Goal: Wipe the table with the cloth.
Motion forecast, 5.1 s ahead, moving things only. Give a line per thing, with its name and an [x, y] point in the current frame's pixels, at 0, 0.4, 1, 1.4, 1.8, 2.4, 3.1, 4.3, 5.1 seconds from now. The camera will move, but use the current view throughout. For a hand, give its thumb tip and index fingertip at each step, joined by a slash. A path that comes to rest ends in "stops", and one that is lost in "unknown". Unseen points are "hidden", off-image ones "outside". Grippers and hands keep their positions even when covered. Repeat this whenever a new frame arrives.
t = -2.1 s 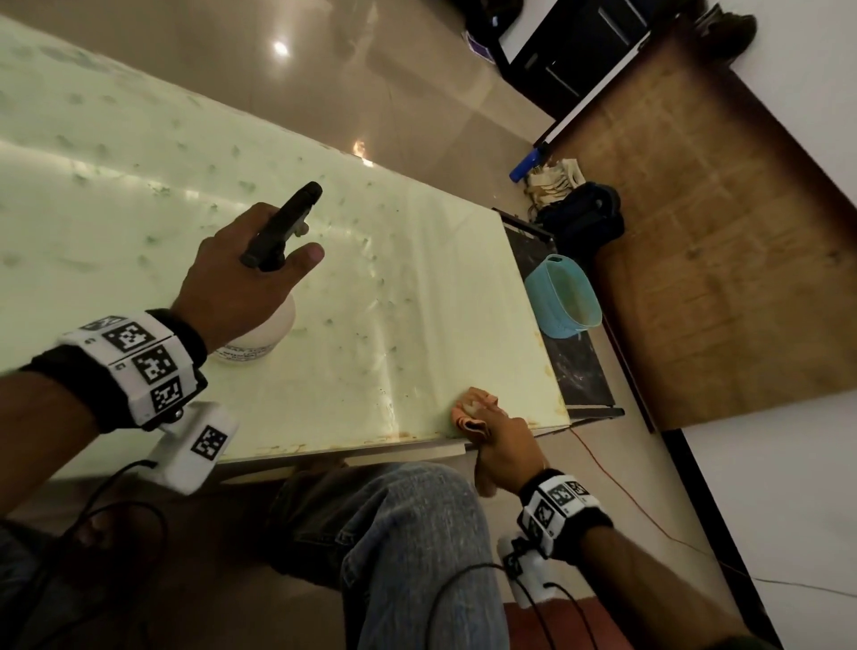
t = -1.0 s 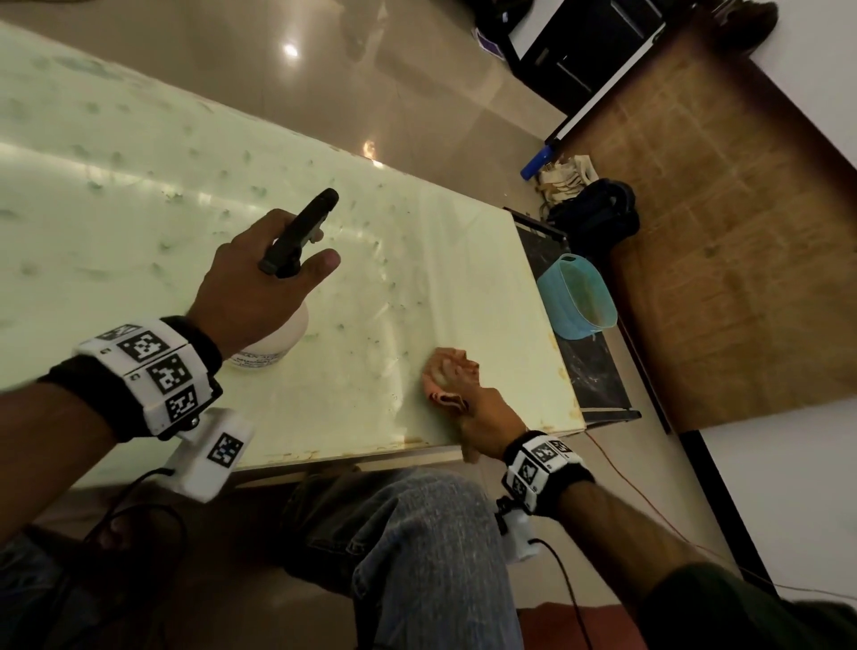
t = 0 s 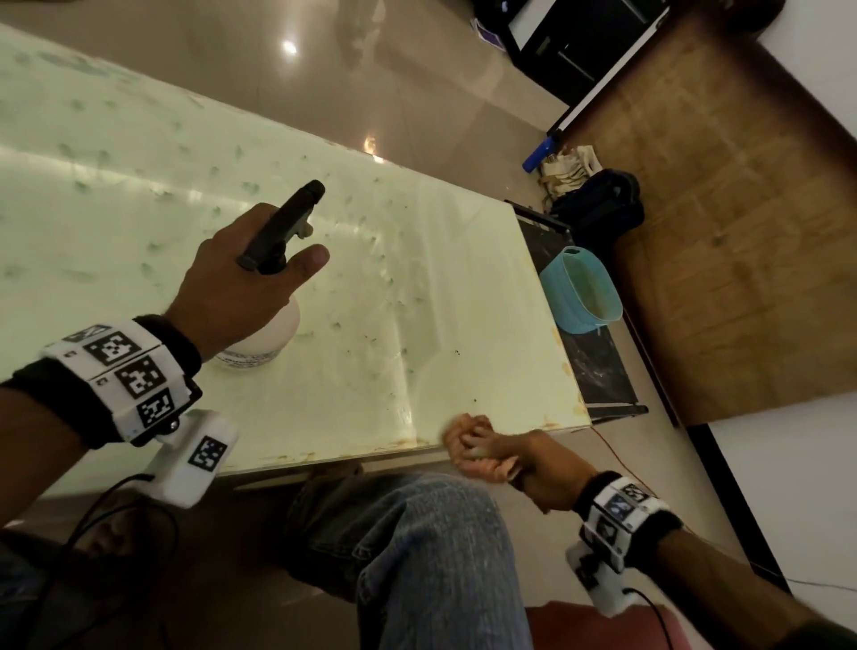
orange checked cloth: [474, 448] [478, 359] [517, 414] [486, 397] [478, 385] [464, 374] [411, 374] [387, 307] [422, 311]
left hand: [324, 248]/[311, 236] [322, 247]/[308, 234] [323, 246]/[309, 233] [323, 247]/[310, 234] [325, 247]/[312, 236] [330, 251]/[316, 237] [328, 244]/[321, 217] [324, 243]/[308, 230] [325, 242]/[307, 234]
right hand: [494, 465]/[461, 452] [481, 376]/[466, 345] [522, 396]/[503, 380] [449, 414]/[475, 369] [437, 401]/[459, 352] [465, 402]/[464, 355] [414, 388]/[405, 359] [380, 318]/[372, 310] [425, 311]/[408, 296]

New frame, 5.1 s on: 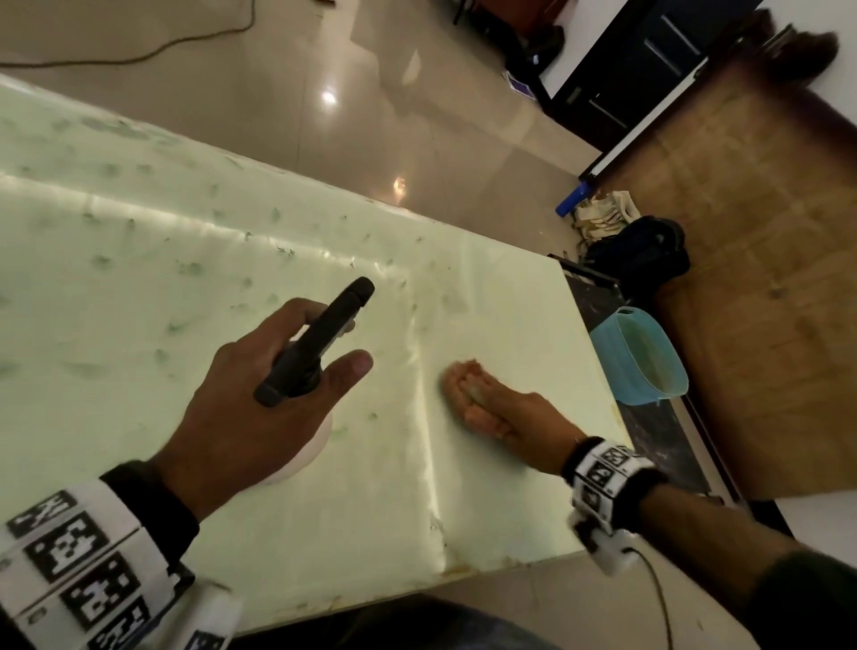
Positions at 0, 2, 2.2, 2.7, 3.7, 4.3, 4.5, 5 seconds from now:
orange checked cloth: [471, 398] [420, 305] [443, 408] [524, 587] [410, 243] [394, 272] [407, 353] [420, 562]
white spray bottle with black nozzle: [297, 394] [287, 381] [293, 396] [265, 400] [214, 375] [210, 371] [219, 378] [218, 379]
left hand: [375, 354]/[351, 333] [364, 346]/[364, 313] [369, 364]/[361, 318] [333, 348]/[332, 326] [272, 333]/[266, 306] [274, 333]/[265, 304] [282, 336]/[268, 303] [288, 335]/[277, 309]
right hand: [476, 400]/[455, 378] [421, 314]/[416, 297] [451, 430]/[436, 382] [522, 586]/[500, 555] [408, 255]/[412, 251] [398, 277]/[394, 271] [404, 359]/[407, 342] [430, 634]/[415, 538]

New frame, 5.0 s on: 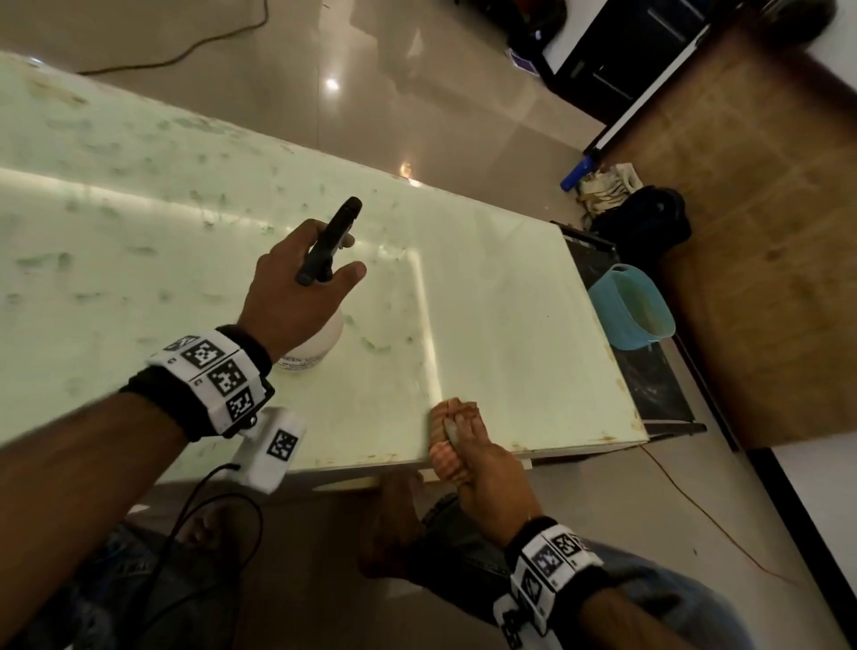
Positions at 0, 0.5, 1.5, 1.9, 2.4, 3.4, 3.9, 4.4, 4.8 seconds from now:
orange checked cloth: [451, 436] [428, 298] [410, 251] [435, 405] [515, 437] [411, 212] [387, 199] [405, 325] [417, 460]
white spray bottle with black nozzle: [316, 291] [320, 290] [320, 284] [315, 291] [311, 293] [311, 279] [308, 279] [303, 280] [284, 280]
left hand: [360, 260]/[351, 243] [359, 263]/[349, 244] [355, 260]/[347, 242] [354, 263]/[347, 242] [352, 262]/[346, 241] [341, 253]/[330, 233] [340, 249]/[329, 229] [340, 260]/[328, 230] [315, 246]/[307, 224]
right hand: [461, 479]/[447, 421] [430, 297]/[429, 296] [403, 251]/[397, 253] [452, 445]/[433, 383] [520, 450]/[500, 434] [412, 218]/[411, 225] [391, 204]/[383, 189] [413, 345]/[396, 310] [420, 499]/[403, 450]

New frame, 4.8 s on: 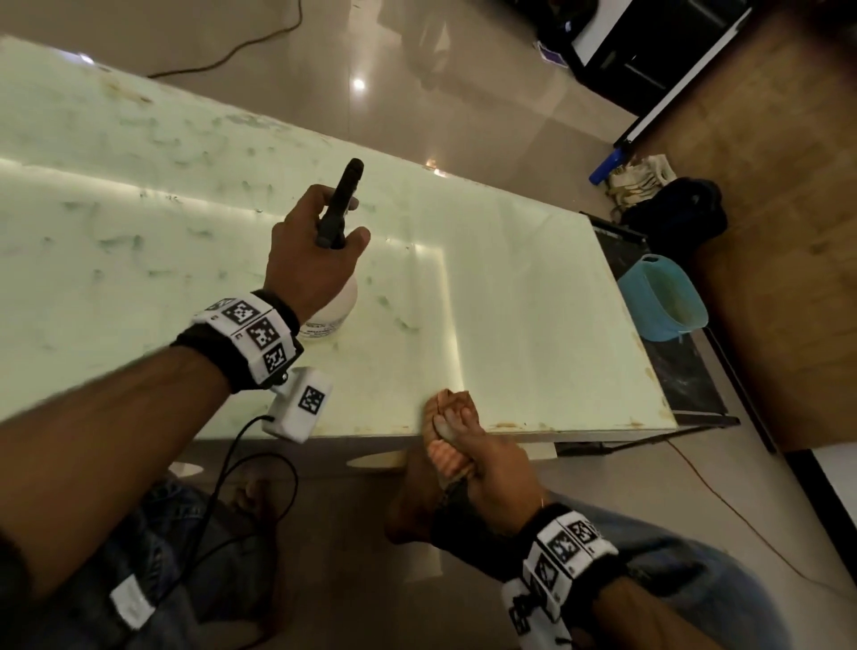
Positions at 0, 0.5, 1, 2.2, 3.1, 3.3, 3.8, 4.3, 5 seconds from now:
orange checked cloth: [447, 432] [456, 398] [424, 278] [412, 273] [495, 397] [436, 367] [413, 212] [391, 165] [396, 325]
white spray bottle with black nozzle: [329, 259] [307, 252] [304, 247] [305, 249] [308, 252] [308, 252] [310, 245] [307, 232] [263, 229]
left hand: [358, 227]/[350, 207] [334, 220]/[326, 199] [331, 213]/[319, 193] [328, 222]/[321, 200] [332, 220]/[323, 198] [336, 220]/[322, 200] [338, 217]/[322, 196] [334, 207]/[323, 189] [293, 190]/[280, 175]
right hand: [450, 468]/[435, 423] [454, 435]/[455, 391] [422, 303]/[418, 291] [418, 286]/[404, 263] [498, 412]/[480, 387] [428, 398]/[430, 358] [409, 226]/[409, 218] [388, 164]/[385, 157] [408, 352]/[391, 308]

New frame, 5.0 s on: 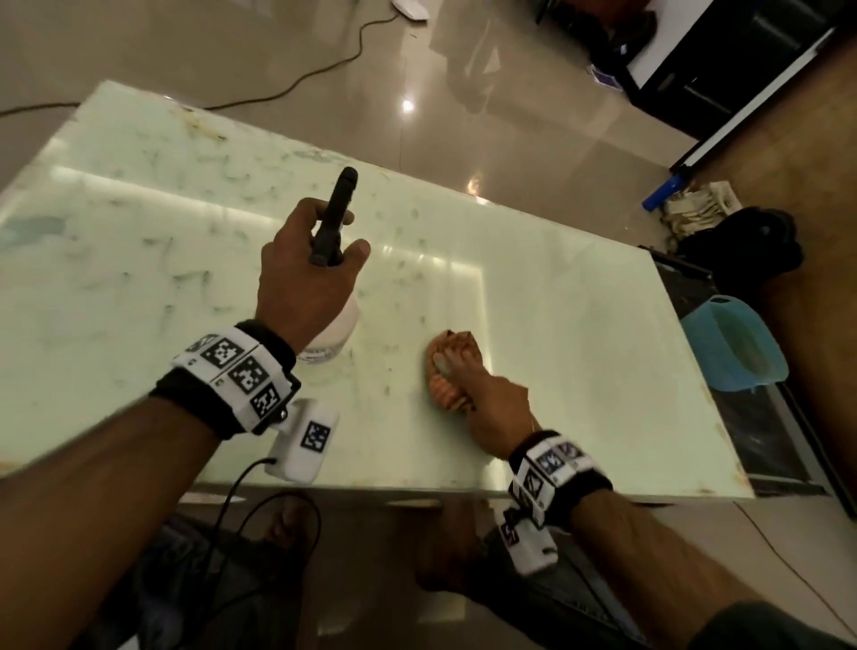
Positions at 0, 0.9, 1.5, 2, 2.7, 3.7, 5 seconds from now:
orange checked cloth: [450, 370] [452, 419] [448, 228] [434, 207] [436, 449] [421, 493] [421, 403]
left hand: [361, 237]/[348, 221] [350, 240]/[335, 224] [351, 239]/[338, 222] [345, 255]/[344, 232] [344, 259]/[341, 236] [345, 255]/[340, 232] [345, 253]/[342, 229]
right hand: [462, 401]/[446, 352] [445, 453]/[453, 402] [439, 248]/[445, 239] [434, 216]/[426, 202] [444, 492]/[420, 435] [426, 543]/[404, 504] [397, 406]/[454, 394]

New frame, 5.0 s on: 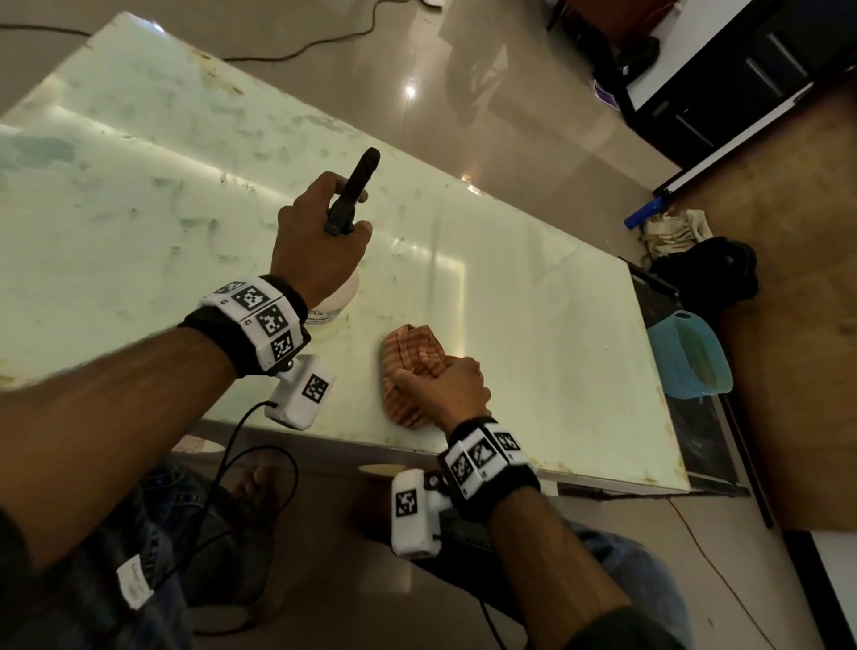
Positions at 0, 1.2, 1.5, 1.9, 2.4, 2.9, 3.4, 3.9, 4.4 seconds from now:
orange checked cloth: [410, 370] [449, 378] [437, 407] [425, 359] [443, 193] [409, 187] [398, 354] [448, 406] [404, 317]
white spray bottle with black nozzle: [336, 247] [335, 245] [335, 242] [332, 240] [330, 233] [321, 226] [300, 229] [303, 234] [292, 226]
left hand: [359, 218]/[358, 195] [356, 219]/[358, 197] [358, 218]/[359, 197] [359, 213]/[358, 193] [355, 220]/[355, 197] [351, 212]/[352, 189] [331, 202]/[332, 181] [333, 208]/[335, 186] [321, 195]/[321, 176]
right hand: [389, 368]/[440, 367] [461, 418]/[449, 366] [448, 440]/[438, 391] [427, 383]/[425, 353] [451, 191]/[454, 197] [423, 199]/[413, 186] [422, 389]/[394, 356] [467, 444]/[445, 401] [413, 335]/[402, 312]

